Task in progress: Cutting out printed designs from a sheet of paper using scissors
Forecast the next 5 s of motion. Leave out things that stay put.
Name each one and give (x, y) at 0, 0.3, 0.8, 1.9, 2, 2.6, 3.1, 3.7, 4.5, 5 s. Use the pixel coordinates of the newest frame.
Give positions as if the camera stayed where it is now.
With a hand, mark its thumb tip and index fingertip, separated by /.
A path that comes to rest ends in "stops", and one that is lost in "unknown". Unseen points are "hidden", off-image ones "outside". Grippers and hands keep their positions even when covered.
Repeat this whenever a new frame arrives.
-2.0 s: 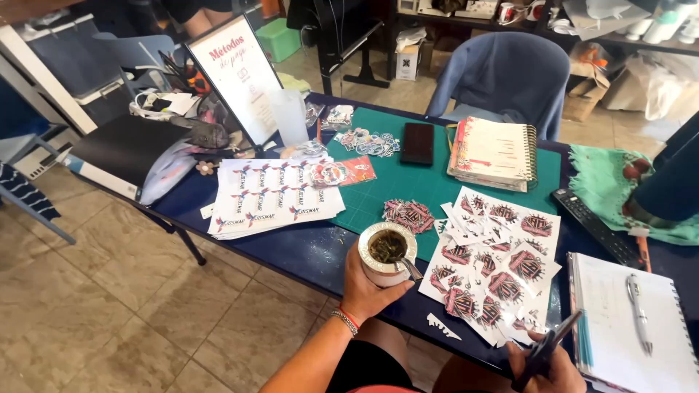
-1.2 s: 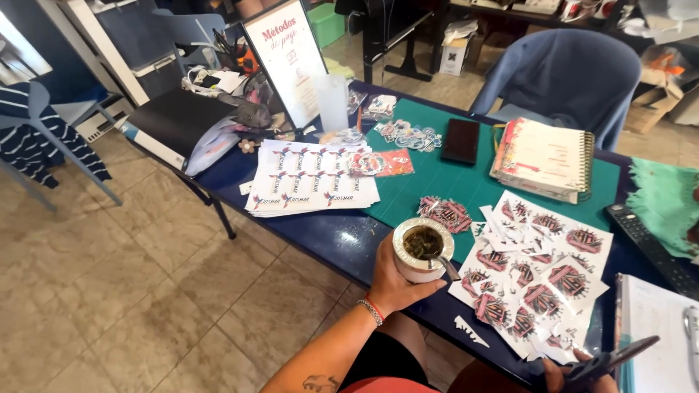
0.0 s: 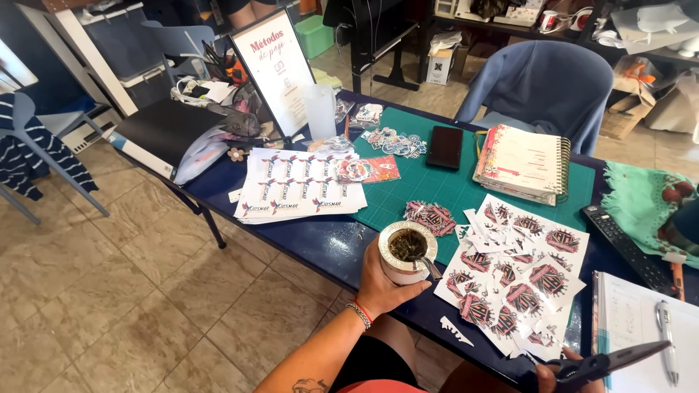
white mate cup with metal rim and straw: (407, 252) (407, 252) (408, 252) (408, 251) (408, 252) (406, 252) (408, 258) (469, 378) (461, 327) (433, 154)
scissors with dark blue handles: (601, 366) (580, 358) (588, 366) (579, 364) (541, 357) (584, 334) (596, 354) (583, 342) (582, 343) (587, 358)
left hand: (426, 283)/(390, 235) (426, 284)/(391, 234) (427, 284)/(393, 236) (425, 285)/(388, 234) (426, 284)/(392, 234) (425, 284)/(389, 234) (426, 292)/(387, 237) outside/(427, 317) (445, 387)/(422, 282) (451, 180)/(422, 142)
right hand: (541, 365)/(563, 351) (534, 362)/(556, 349) (539, 367)/(563, 351) (528, 364)/(559, 338) (507, 358)/(535, 332) (543, 359)/(564, 339) (553, 364)/(576, 346) (556, 363)/(563, 345) (555, 365)/(558, 347) (545, 388)/(554, 368)

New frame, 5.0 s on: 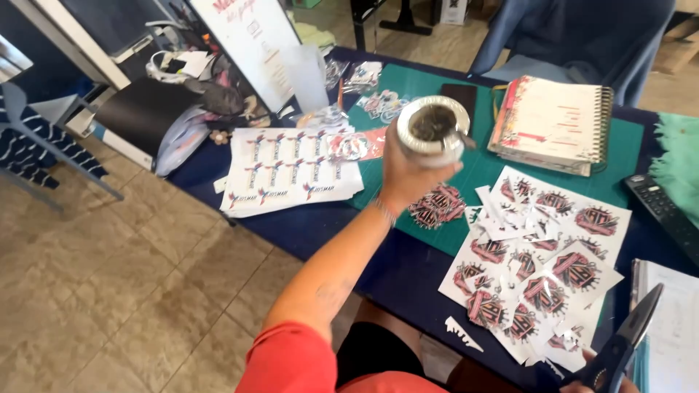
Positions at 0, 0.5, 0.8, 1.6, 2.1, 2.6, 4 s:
scissors with dark blue handles: (618, 349) (634, 368) (653, 378) outside outside outside outside
small paper piece with pink and black design: (486, 308) (486, 308) (486, 308) (495, 320) (419, 382) outside outside
left hand: (456, 164)/(420, 115) (460, 158)/(414, 115) (476, 221)/(467, 206) (495, 336)/(483, 324) outside/(419, 382) outside outside
right hand: (567, 380)/(579, 357) outside/(596, 370) outside/(606, 371) outside outside outside outside

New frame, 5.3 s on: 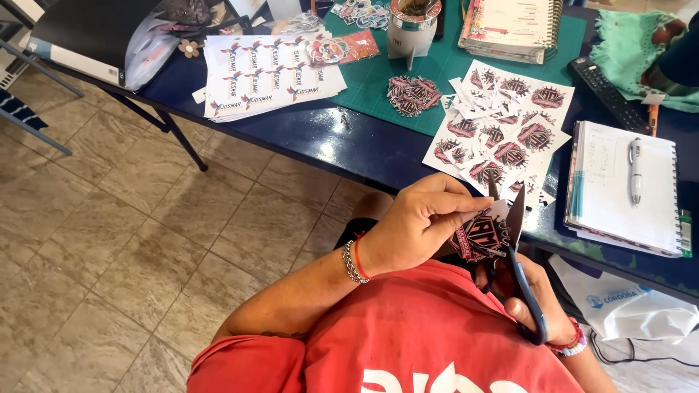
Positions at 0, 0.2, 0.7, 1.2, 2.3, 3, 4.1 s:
small paper piece with pink and black design: (482, 233) (478, 233) (477, 225) (476, 209) (479, 201) (490, 194) (505, 200)
left hand: (472, 215)/(489, 202) (471, 214)/(489, 205) (474, 228)/(492, 197) (479, 224)/(476, 174) (477, 216)/(475, 176) (476, 196)/(477, 169) (491, 211)/(500, 175)
right hand: (514, 304)/(486, 281) (511, 303)/(487, 285) (510, 303)/(479, 270) (509, 301)/(473, 251) (509, 305)/(479, 259) (505, 309)/(474, 265) (515, 315)/(465, 258)

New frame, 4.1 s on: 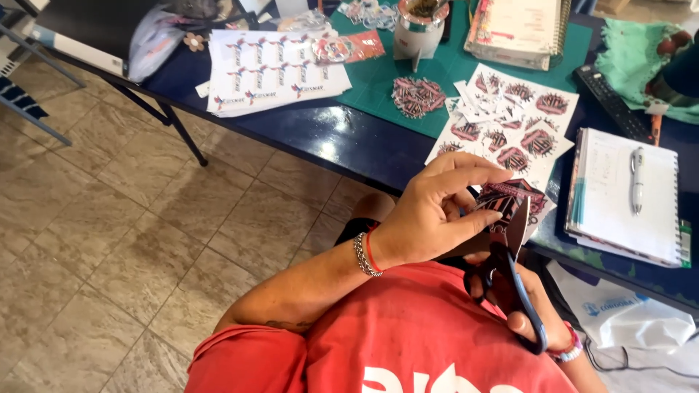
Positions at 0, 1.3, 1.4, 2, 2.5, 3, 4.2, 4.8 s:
scissors with dark blue handles: (503, 258) (523, 257) (524, 256) (534, 257) stops
small paper piece with pink and black design: (511, 204) (511, 206) (512, 206) (522, 217) (532, 224) (537, 227) (537, 223) (532, 215)
left hand: (496, 215)/(507, 179) (504, 214)/(493, 179) (503, 213)/(499, 178) (520, 225)/(524, 186) (525, 220)/(518, 200) (529, 224)/(519, 206) (525, 216)/(518, 200) (523, 217)/(506, 184)
right hand: (517, 319)/(467, 261) (522, 314)/(485, 261) (524, 314)/(485, 260) (528, 312)/(494, 257) (527, 303)/(500, 266) (521, 302)/(506, 269) (520, 300)/(505, 259) (519, 301)/(504, 256)

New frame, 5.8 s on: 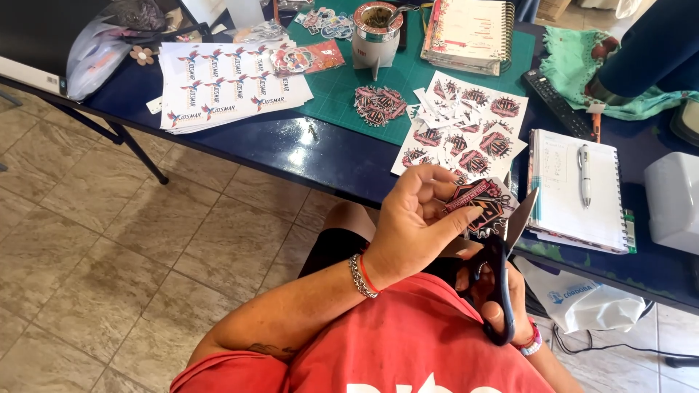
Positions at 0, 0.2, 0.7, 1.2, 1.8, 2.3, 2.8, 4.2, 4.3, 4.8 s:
scissors with dark blue handles: (498, 251) (496, 252) (488, 253) (480, 254) (478, 255) (484, 252) (486, 252) (512, 260) stops
small paper piece with pink and black design: (481, 205) (484, 205) (488, 197) (496, 198) (497, 204) (500, 199) (500, 199) (510, 225) stops
left hand: (474, 214)/(452, 184) (473, 209)/(468, 204) (469, 205)/(469, 191) (476, 198)/(472, 177) (480, 202)/(481, 178) (479, 201)/(474, 180) (480, 206)/(471, 184) (496, 234)/(484, 220) (497, 235)/(484, 221) (492, 231)/(481, 215)
right hand: (494, 310)/(463, 258) (492, 311)/(461, 260) (485, 312)/(455, 263) (478, 315)/(450, 266) (479, 317)/(445, 263) (483, 315)/(452, 264) (484, 314)/(449, 261) (499, 312)/(475, 255) (497, 311)/(476, 261) (493, 306)/(475, 256)

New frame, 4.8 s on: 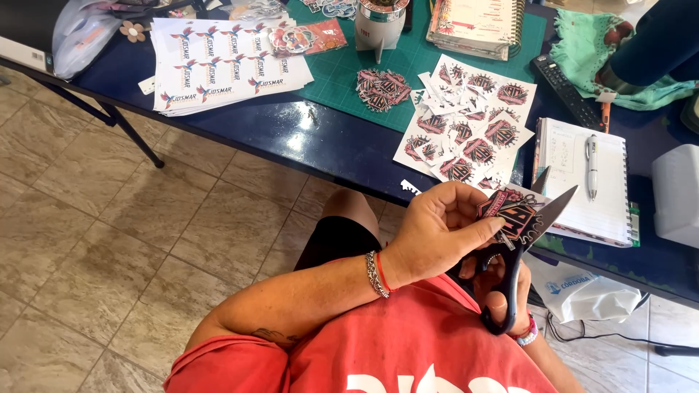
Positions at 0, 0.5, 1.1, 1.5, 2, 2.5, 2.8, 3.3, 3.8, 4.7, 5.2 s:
scissors with dark blue handles: (513, 253) (507, 247) (503, 247) (500, 244) (498, 243) (467, 250) (474, 246) (472, 245) (475, 244) stops
small paper piece with pink and black design: (513, 215) (505, 204) (499, 204) (494, 201) (492, 200) (457, 153) (461, 180) (465, 187) (466, 185) (470, 191) (470, 190)
left hand: (499, 224)/(488, 207) (492, 215)/(492, 197) (490, 219)/(497, 188) (481, 214)/(496, 186) (481, 214)/(496, 184) (438, 161)/(452, 150) (443, 180)/(461, 169) (447, 183)/(469, 175) (451, 181)/(471, 171) (456, 192)/(475, 171) (456, 192)/(476, 170)
right hand: (496, 300)/(479, 248) (490, 301)/(471, 248) (494, 306)/(469, 252) (493, 305)/(464, 255) (487, 304)/(465, 258) (473, 307)/(434, 249) (481, 305)/(444, 249) (477, 306)/(445, 249) (479, 301)/(449, 258) (482, 304)/(445, 249) (481, 304)/(449, 257)

